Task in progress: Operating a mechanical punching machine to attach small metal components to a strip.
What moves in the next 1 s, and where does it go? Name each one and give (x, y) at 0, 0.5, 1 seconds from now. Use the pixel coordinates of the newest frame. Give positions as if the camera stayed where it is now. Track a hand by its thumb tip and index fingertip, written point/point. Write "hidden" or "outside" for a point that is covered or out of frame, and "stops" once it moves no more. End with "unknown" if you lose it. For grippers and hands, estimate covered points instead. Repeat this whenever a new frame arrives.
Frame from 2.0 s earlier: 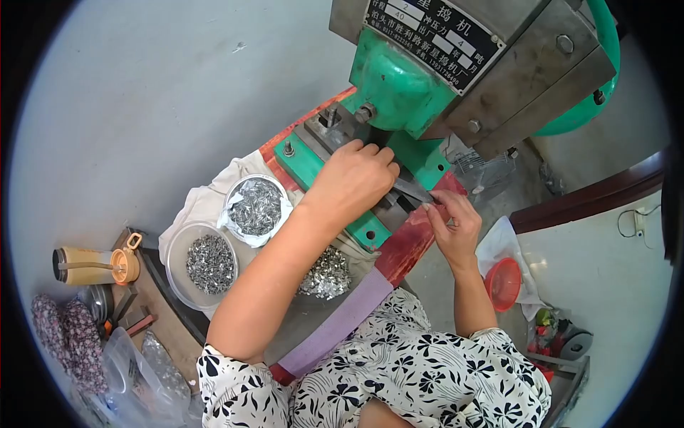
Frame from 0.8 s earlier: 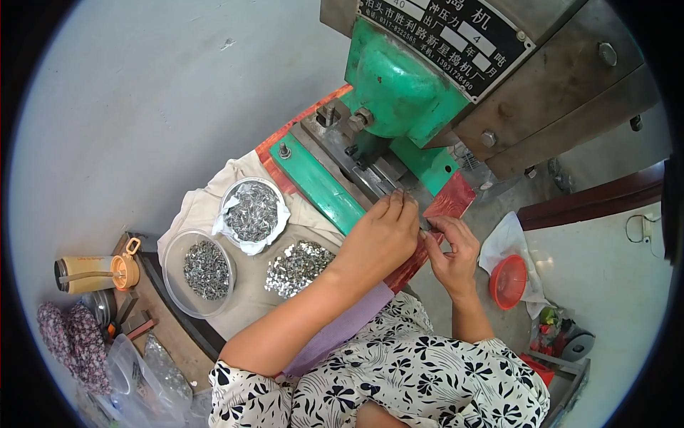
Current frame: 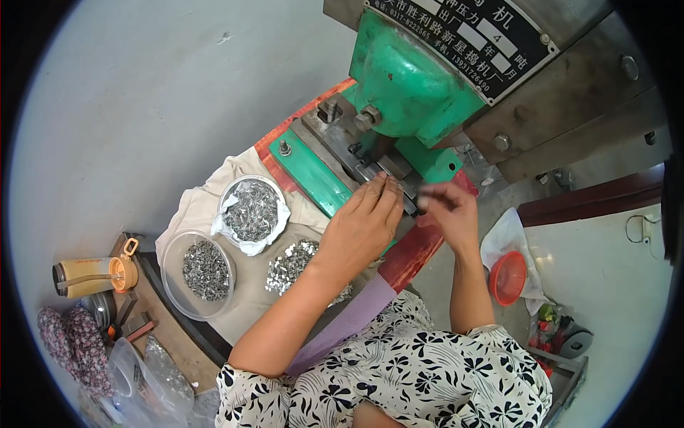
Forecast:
right hand: (417, 202)/(417, 190) (405, 168)/(402, 158) (405, 163)/(402, 160)

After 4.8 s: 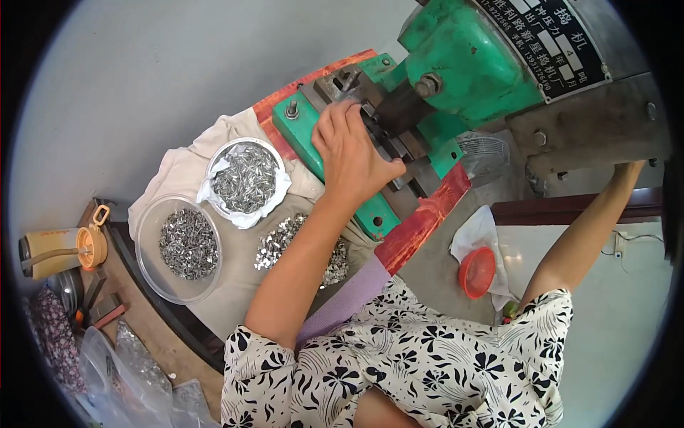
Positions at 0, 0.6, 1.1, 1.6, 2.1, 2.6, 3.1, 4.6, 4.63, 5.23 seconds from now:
flat smooth steel bar: (383, 144) (387, 165) (394, 162) (392, 159) (398, 158) (404, 168) (370, 269) (358, 281) (355, 284) (345, 285)
dark slotted steel jig strip: (381, 147) (383, 166) (394, 162) (396, 156) (401, 153) (407, 162) (386, 250) (322, 319) (321, 320) (311, 326)
left hand: (390, 159)/(357, 104) (394, 185)/(363, 128) (403, 187)/(374, 121) (408, 183)/(374, 121) (406, 168)/(380, 120) (400, 182)/(372, 133) (350, 239)/(351, 246) (306, 318)/(299, 317) (305, 321)/(298, 320) (288, 331)/(279, 331)
right hand: (624, 123)/(626, 115) (620, 123)/(619, 117) (442, 137)/(438, 134) (454, 144)/(448, 145) (425, 172)/(433, 180) (437, 184)/(438, 174) (419, 251)/(415, 232) (384, 256)/(383, 246) (379, 262)/(379, 252) (331, 292)/(326, 284)

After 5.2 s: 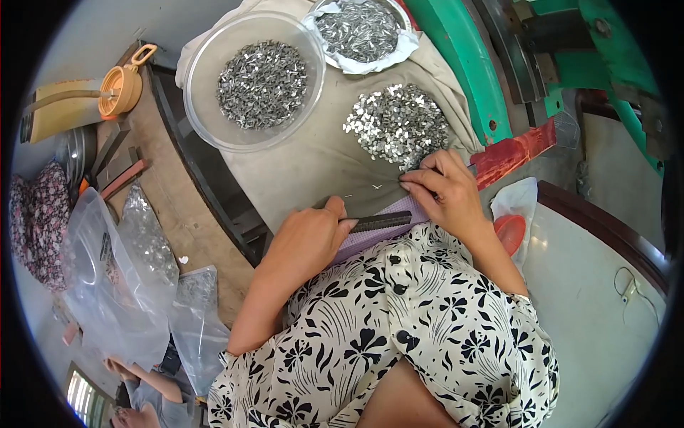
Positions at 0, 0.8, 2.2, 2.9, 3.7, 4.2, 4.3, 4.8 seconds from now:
dark slotted steel jig strip: (377, 223) (373, 223) (373, 223) (370, 227) (383, 208) (377, 207) stops
left hand: (346, 223)/(333, 221) (345, 203)/(341, 193) (365, 158)/(361, 155) (345, 217)/(336, 208) (339, 240)/(335, 231) (334, 217)/(332, 208) (334, 203)/(333, 192) (347, 175)/(348, 163)
right hand: (408, 189)/(407, 178) (386, 195)/(389, 186) (380, 39)/(380, 32) (394, 235)/(380, 218) (406, 217)/(391, 201) (379, 197)/(366, 166) (381, 200)/(367, 169) (404, 188)/(392, 170)

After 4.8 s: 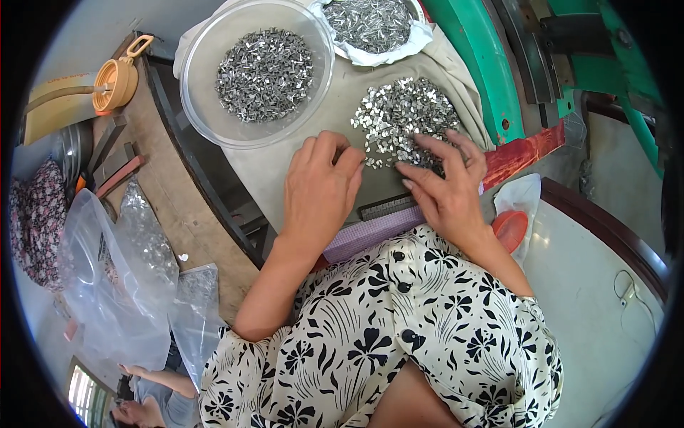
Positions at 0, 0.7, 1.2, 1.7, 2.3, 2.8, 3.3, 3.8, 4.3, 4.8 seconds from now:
left hand: (354, 170)/(355, 158) (342, 185)/(350, 169) (342, 187)/(349, 172) (344, 186)/(351, 173) (362, 176)/(362, 167) (342, 208)/(339, 198) (363, 221)/(360, 215) (364, 223)/(360, 215) (377, 220)/(375, 210) (370, 227)/(362, 209)
right hand: (412, 185)/(400, 166) (408, 180)/(403, 169) (393, 178)/(392, 171) (387, 177)/(385, 168) (390, 220)/(389, 213) (383, 168)/(379, 158) (394, 201)/(394, 194) (399, 177)/(395, 169) (385, 181)/(391, 173) (406, 190)/(407, 183)

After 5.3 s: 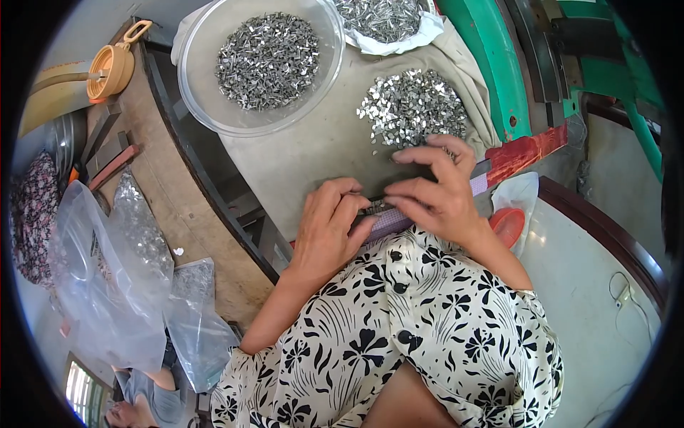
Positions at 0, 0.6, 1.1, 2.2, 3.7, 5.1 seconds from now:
dark slotted steel jig strip: (382, 204) (390, 201) stops
left hand: (370, 222)/(361, 205) (372, 220)/(369, 206) (370, 219)/(374, 209) (375, 218)/(372, 208) (378, 215)/(377, 205) (383, 217)/(379, 203)
right hand: (396, 199)/(395, 190) (387, 167)/(389, 160) (411, 201)/(411, 191) (416, 193)/(415, 185) (424, 206)/(427, 196) (412, 207)/(413, 199)

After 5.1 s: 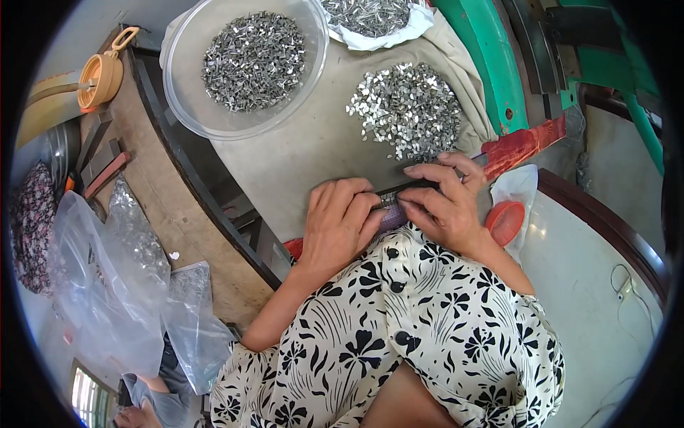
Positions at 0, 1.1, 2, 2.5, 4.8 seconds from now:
right hand: (408, 204)/(408, 196) (409, 206)/(407, 198) (402, 204)/(403, 200) (404, 163)/(402, 154) (421, 172)/(420, 164)

